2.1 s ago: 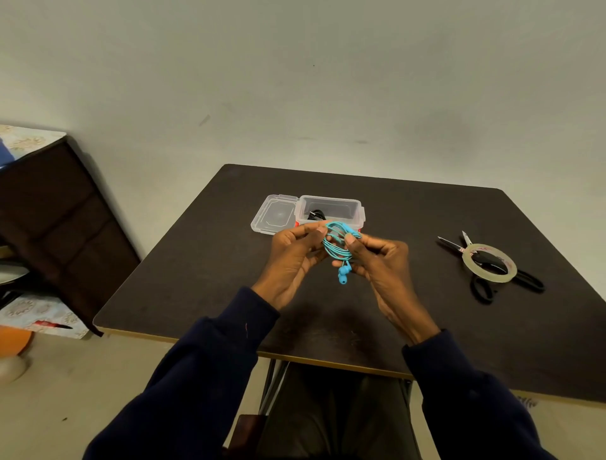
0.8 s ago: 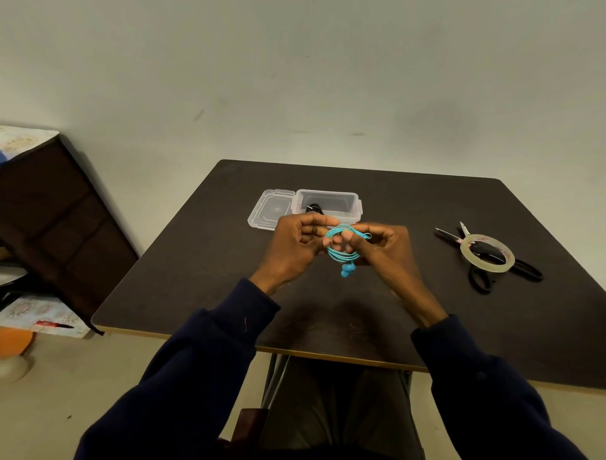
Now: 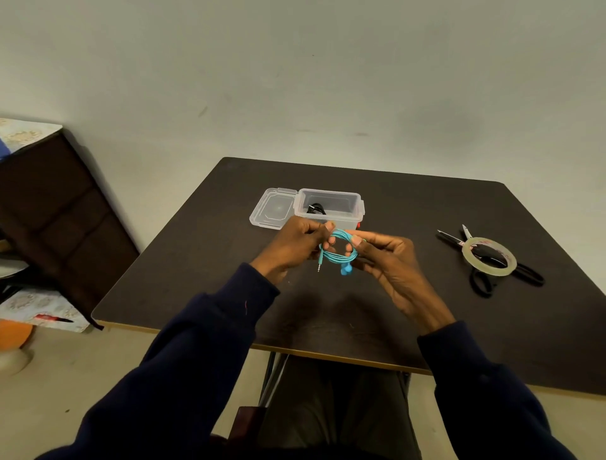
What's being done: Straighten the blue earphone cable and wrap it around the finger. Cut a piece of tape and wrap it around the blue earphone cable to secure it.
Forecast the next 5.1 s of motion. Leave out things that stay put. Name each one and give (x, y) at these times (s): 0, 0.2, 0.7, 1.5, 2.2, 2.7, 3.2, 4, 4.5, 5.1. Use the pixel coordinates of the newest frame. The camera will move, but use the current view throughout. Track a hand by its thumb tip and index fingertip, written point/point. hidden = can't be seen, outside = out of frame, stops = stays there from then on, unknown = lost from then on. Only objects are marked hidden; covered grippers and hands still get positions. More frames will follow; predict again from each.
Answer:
blue earphones: (338, 248) (344, 244) (345, 256) (343, 279) stops
roll of clear tape: (490, 257) (490, 257) (490, 257) (490, 257) (485, 251) (408, 241) (391, 246) (340, 236) (325, 229) (323, 231)
left hand: (333, 223)/(332, 243) (336, 219)/(341, 237) (333, 246)/(336, 249) (322, 260)/(320, 268) (329, 243)/(335, 243) (351, 241)/(351, 235) (359, 249)/(363, 231) (327, 229)/(329, 216) (317, 225)/(317, 212) (314, 225)/(320, 216)
right hand: (357, 241)/(350, 232) (363, 239)/(353, 231) (354, 251)/(354, 241) (366, 265)/(367, 258) (468, 261)/(471, 255) (409, 248)/(407, 243) (402, 230)/(389, 241) (354, 230)/(342, 239) (343, 221)/(333, 228) (344, 234)/(328, 227)

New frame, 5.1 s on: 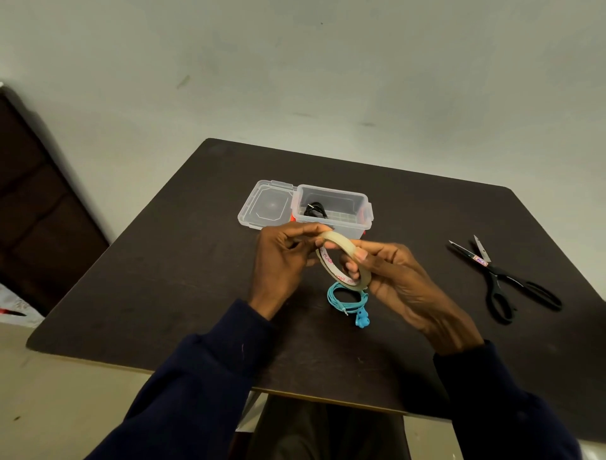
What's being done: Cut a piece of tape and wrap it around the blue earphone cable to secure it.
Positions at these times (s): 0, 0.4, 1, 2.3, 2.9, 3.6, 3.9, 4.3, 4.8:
left hand: (318, 237)/(327, 227) (319, 244)/(321, 239) (320, 234)/(323, 222) (322, 238)/(321, 225) (322, 239)/(332, 224) (320, 238)/(321, 226) (322, 239)/(324, 224) stops
right hand: (358, 253)/(337, 242) (358, 252)/(336, 241) (352, 242)/(336, 248) (359, 257)/(341, 247) (354, 246)/(336, 250) (362, 246)/(337, 245) (360, 244)/(338, 246) (354, 250)/(336, 254) (355, 253)/(337, 261)

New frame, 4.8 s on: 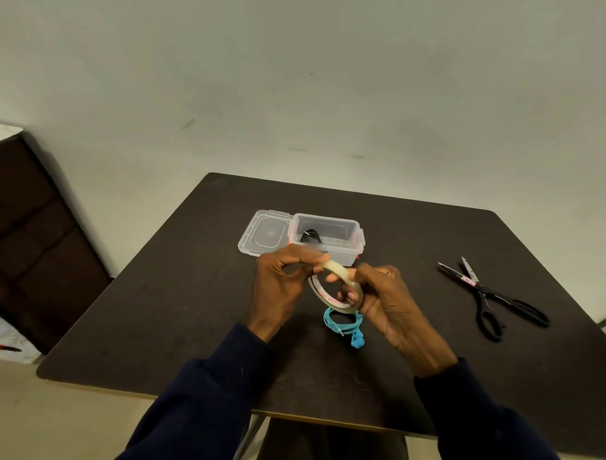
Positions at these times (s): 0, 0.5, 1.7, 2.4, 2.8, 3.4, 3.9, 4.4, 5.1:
roll of clear tape: (336, 286) (339, 285) (354, 286) (374, 289) (376, 291) (386, 297) (371, 281) (380, 283) (374, 287)
black-handled scissors: (484, 294) (484, 294) (484, 294) (484, 294) (484, 294) (484, 294) (484, 294) (475, 294) (418, 302)
left hand: (320, 259)/(322, 249) (322, 266)/(326, 252) (349, 273)/(347, 260) (350, 252)/(351, 263) (367, 266)/(361, 261) (383, 234)/(374, 238) (381, 251)/(376, 233) (384, 252)/(376, 234) (379, 258)/(372, 236)
right hand: (347, 275)/(331, 283) (346, 268)/(337, 280) (349, 288)/(346, 273) (371, 294)/(370, 290) (372, 299)/(365, 292) (386, 285)/(375, 288) (456, 301)/(455, 285) (473, 307)/(482, 302) (441, 320)/(443, 308)

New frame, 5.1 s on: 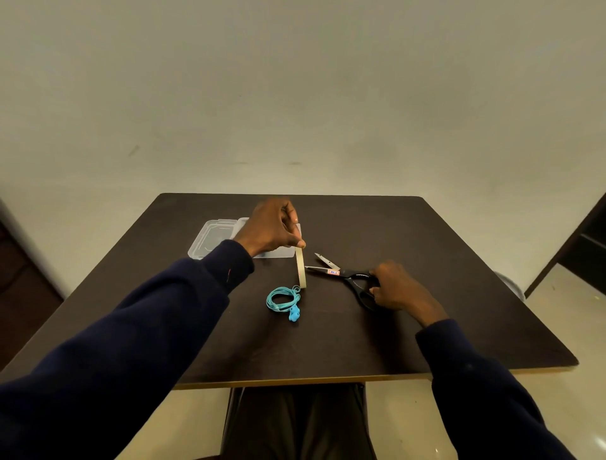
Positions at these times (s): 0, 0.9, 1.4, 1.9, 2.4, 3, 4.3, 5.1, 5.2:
roll of clear tape: (301, 267) (281, 261) (263, 263) (256, 265) (258, 268) (254, 268) (255, 268) (265, 263) (264, 263)
black-handled scissors: (349, 278) (331, 275) (332, 280) (313, 259) (301, 259) (294, 255) (299, 244) (394, 262) (394, 261)
left hand: (302, 243)/(294, 225) (285, 236)/(274, 218) (266, 234)/(259, 221) (264, 236)/(259, 224) (263, 235)/(259, 225) (265, 236)/(256, 224) (266, 257)/(240, 223) (270, 253)/(247, 223) (270, 251)/(245, 222)
right hand: (368, 289)/(371, 280) (337, 301)/(347, 283) (359, 299)/(354, 286) (321, 285)/(328, 249) (313, 281)/(318, 246) (311, 276)/(310, 244) (307, 268)/(321, 232) (408, 278)/(413, 263) (409, 275)/(412, 263)

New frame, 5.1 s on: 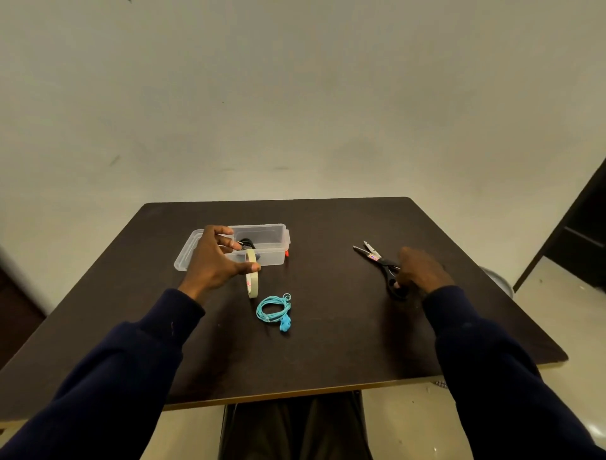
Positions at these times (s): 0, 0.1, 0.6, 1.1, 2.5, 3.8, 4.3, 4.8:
roll of clear tape: (252, 273) (251, 274) (250, 273) (297, 258) (377, 255) stops
small piece of clear tape: (227, 237) (226, 238) (227, 238) (222, 231) (261, 267) (279, 269) (278, 275) (271, 283)
left hand: (258, 261)/(233, 232) (258, 260)/(231, 231) (260, 261)/(233, 233) (238, 235)/(227, 226) (261, 264)/(259, 265) (271, 301)/(264, 291) (266, 299)/(266, 294) (267, 300)/(269, 294)
right hand: (399, 281)/(403, 265) (400, 277)/(402, 265) (292, 271)/(300, 260) (289, 267)/(296, 254) (262, 275)/(262, 269) (280, 278)/(279, 267) (278, 289)/(279, 278) (272, 293)/(273, 284)

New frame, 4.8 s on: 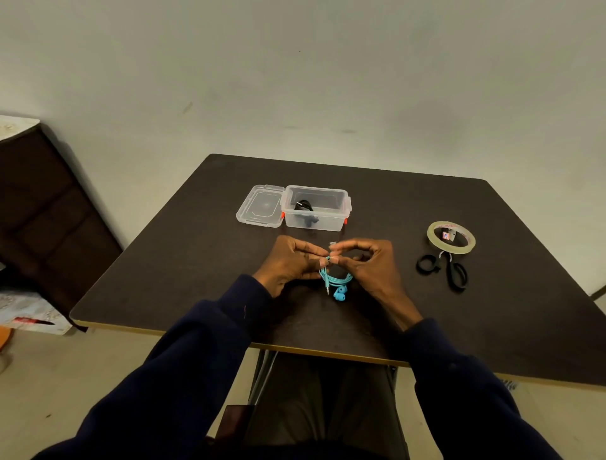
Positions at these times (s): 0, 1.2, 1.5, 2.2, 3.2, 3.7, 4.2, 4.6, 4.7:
blue earphones: (335, 275) (337, 277) (337, 276) (335, 278) (337, 272) (337, 279) (337, 278) (333, 268) (336, 261)
small piece of clear tape: (332, 247) (330, 246) (332, 258) (332, 259) (330, 259) (333, 263) (335, 262) (328, 254) hidden
left hand: (326, 263)/(327, 258) (329, 265)/(314, 223) (330, 263)/(317, 223) (330, 261)/(333, 234) (328, 261)/(316, 242) (331, 264)/(326, 263) (330, 265)/(328, 260) (323, 252)/(322, 248) (309, 239)/(309, 237)
right hand: (332, 257)/(334, 249) (336, 260)/(332, 246) (337, 261)/(332, 253) (336, 257)/(334, 269) (331, 266)/(333, 258) (335, 261)/(335, 261) (339, 256)/(337, 257) (337, 259)/(335, 250) (344, 253)/(343, 245)

